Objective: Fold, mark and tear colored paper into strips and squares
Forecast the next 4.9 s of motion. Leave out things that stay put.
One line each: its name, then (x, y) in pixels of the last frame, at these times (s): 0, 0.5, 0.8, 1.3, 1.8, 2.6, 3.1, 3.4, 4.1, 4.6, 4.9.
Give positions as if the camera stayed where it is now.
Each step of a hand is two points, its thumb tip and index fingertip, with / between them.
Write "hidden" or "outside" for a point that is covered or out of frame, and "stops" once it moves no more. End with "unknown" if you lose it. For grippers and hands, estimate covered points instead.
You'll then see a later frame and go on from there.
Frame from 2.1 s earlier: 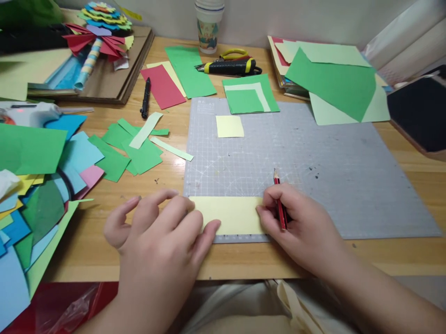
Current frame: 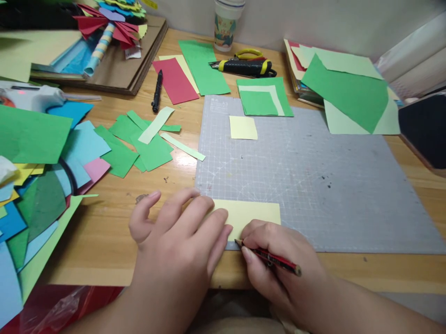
red and black pencil: (269, 257) (271, 258) (271, 257) (316, 207) (360, 227) (369, 248) (345, 263) (337, 262) (330, 256) stops
pale yellow paper strip: (241, 221) (241, 221) (242, 221) (240, 221) (259, 234) (320, 218) (316, 209) (308, 207) (305, 207) stops
left hand: (222, 219)/(225, 217) (221, 219)/(225, 217) (221, 222)/(225, 218) (215, 217)/(211, 200) (230, 231)/(221, 225) (310, 246)/(303, 244) (296, 201)/(286, 201) (289, 200)/(283, 199) (281, 187)/(284, 190) (284, 190)/(283, 188) (279, 184)/(283, 188)
right hand: (249, 251)/(248, 265) (250, 253)/(252, 266) (251, 252)/(253, 265) (294, 204)/(298, 206) (331, 214)/(320, 213) (345, 245)/(341, 254) (335, 259)/(321, 247) (329, 262)/(311, 252) (323, 261)/(304, 247) (320, 262)/(299, 243) (320, 263)/(299, 243)

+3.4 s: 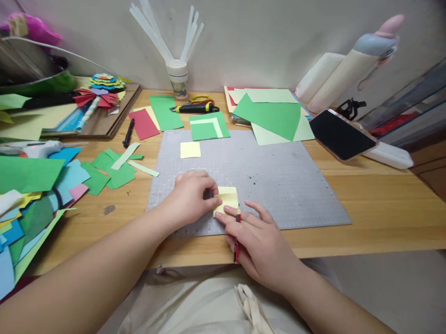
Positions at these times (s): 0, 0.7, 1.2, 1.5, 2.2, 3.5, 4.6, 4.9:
red and black pencil: (238, 236) (237, 233) (237, 234) (237, 234) (235, 236) (235, 237) (256, 243) (260, 241)
left hand: (219, 199)/(215, 199) (212, 190)/(215, 192) (215, 192)/(216, 191) (211, 188)/(215, 191) (216, 192)/(215, 190) (219, 196)/(215, 190) (221, 197)/(216, 190) (222, 203)/(226, 203)
right hand: (236, 237)/(219, 230) (235, 239)/(219, 229) (234, 240)/(216, 226) (234, 241)/(216, 227) (232, 241)/(217, 231) (231, 243)/(224, 241) (248, 236)/(234, 221) (252, 240)/(239, 222)

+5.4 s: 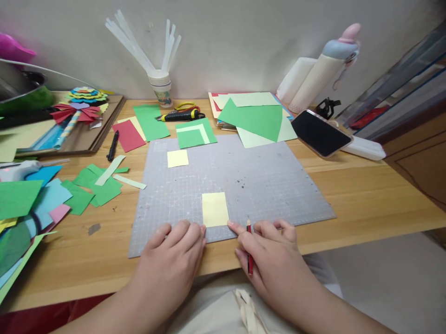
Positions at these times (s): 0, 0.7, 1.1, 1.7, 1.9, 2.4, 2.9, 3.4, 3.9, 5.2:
red and black pencil: (249, 247) (289, 221) (264, 199) (238, 201) (239, 201) (238, 200) (238, 201) (239, 202) (242, 207) (251, 214)
pale yellow paper strip: (215, 210) (227, 219) (206, 223) (210, 216) (212, 216) (212, 217) (212, 217) (212, 217) (210, 216) (227, 215)
left hand: (196, 243)/(206, 238) (232, 223)/(222, 226) (205, 215)/(201, 213) (194, 218)/(200, 213) (190, 218)/(203, 207) (188, 221)/(204, 207) (188, 221)/(203, 206) (188, 221)/(202, 205) (191, 231)/(201, 212) (192, 243)/(202, 220)
right hand: (241, 248)/(231, 238) (252, 241)/(276, 229) (239, 210)/(255, 206) (231, 205)/(234, 205) (233, 205)/(234, 204) (236, 206)/(231, 204) (236, 207)/(231, 205) (235, 206)/(234, 205) (235, 210)/(236, 210) (242, 213)/(244, 213)

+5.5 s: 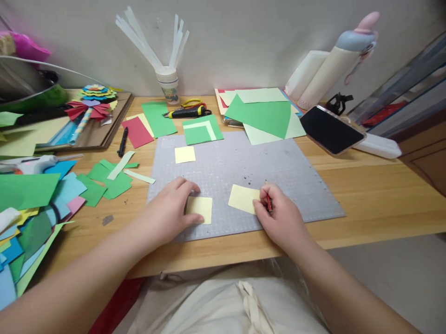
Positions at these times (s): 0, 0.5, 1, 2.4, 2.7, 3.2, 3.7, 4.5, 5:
red and black pencil: (268, 201) (268, 201) (256, 206) (189, 217) (189, 217) (189, 217) (187, 216) (188, 217) (191, 217)
pale yellow paper strip: (245, 199) (244, 199) (229, 210) (165, 227) stops
small pale yellow paper square: (199, 210) (181, 152) (180, 156) stops
left hand: (199, 215)/(197, 195) (187, 158)/(179, 157) (185, 216)/(191, 206) (146, 270)/(148, 243) (146, 271)/(145, 243) (144, 269)/(148, 244) (145, 270)/(147, 245) (148, 249)/(153, 243) (160, 255)/(168, 238)
right hand: (258, 201)/(262, 203) (256, 201)/(260, 203) (242, 208)/(249, 213) (177, 222)/(182, 228) (177, 222)/(181, 227) (179, 223)/(182, 229) (178, 221)/(179, 226) (181, 223)/(179, 226) (184, 222)/(182, 226)

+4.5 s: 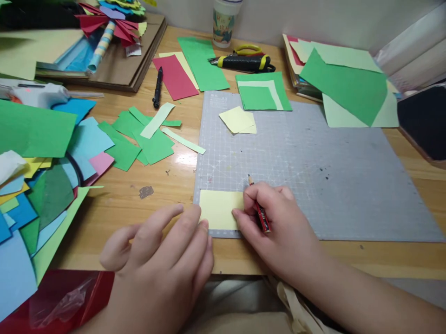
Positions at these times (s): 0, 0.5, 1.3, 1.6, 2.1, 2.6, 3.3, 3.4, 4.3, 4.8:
red and black pencil: (259, 206) (261, 207) (272, 242) (268, 240) (269, 241) (271, 235) (295, 217) (315, 204) (415, 215) (347, 211)
pale yellow paper strip: (222, 211) (222, 210) (222, 210) (222, 209) (222, 209) (222, 210) (222, 210) (223, 209) (353, 193) (317, 193)
left hand: (205, 238)/(207, 229) (227, 252)/(229, 228) (225, 257)/(227, 227) (225, 255)/(229, 226) (223, 252)/(228, 228) (222, 251)/(228, 226) (220, 249)/(228, 224) (214, 234)/(222, 219) (351, 191)/(360, 198) (324, 214)/(311, 220)
right hand: (242, 210)/(249, 216) (247, 210)/(251, 217) (249, 241)/(254, 249) (245, 237)/(252, 247) (245, 236)/(252, 247) (250, 232)/(255, 242) (272, 212)/(272, 219) (298, 197)/(297, 198) (381, 214)/(377, 207) (336, 217)/(327, 221)

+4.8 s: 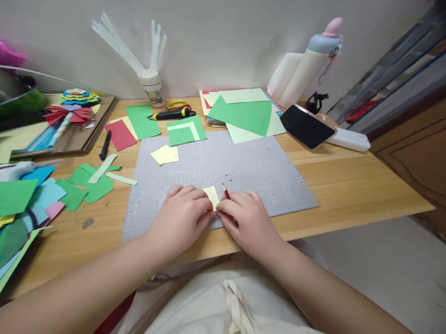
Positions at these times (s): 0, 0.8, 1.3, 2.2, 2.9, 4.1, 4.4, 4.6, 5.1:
red and black pencil: (230, 205) (250, 207) (240, 215) (235, 220) (235, 220) (241, 216) (240, 216) (240, 216) (233, 218)
left hand: (211, 211)/(208, 218) (212, 201)/(207, 205) (212, 202)/(207, 205) (211, 202)/(206, 205) (210, 202)/(206, 206) (214, 202)/(208, 202) (210, 203)/(207, 200) (201, 205)/(201, 200) (191, 204)/(208, 212)
right hand: (222, 211)/(219, 215) (244, 218)/(236, 205) (238, 223)/(222, 205) (235, 223)/(219, 210) (236, 223)/(219, 210) (238, 223)/(228, 217) (238, 222)/(227, 218) (239, 222)/(227, 216) (235, 226)/(218, 217)

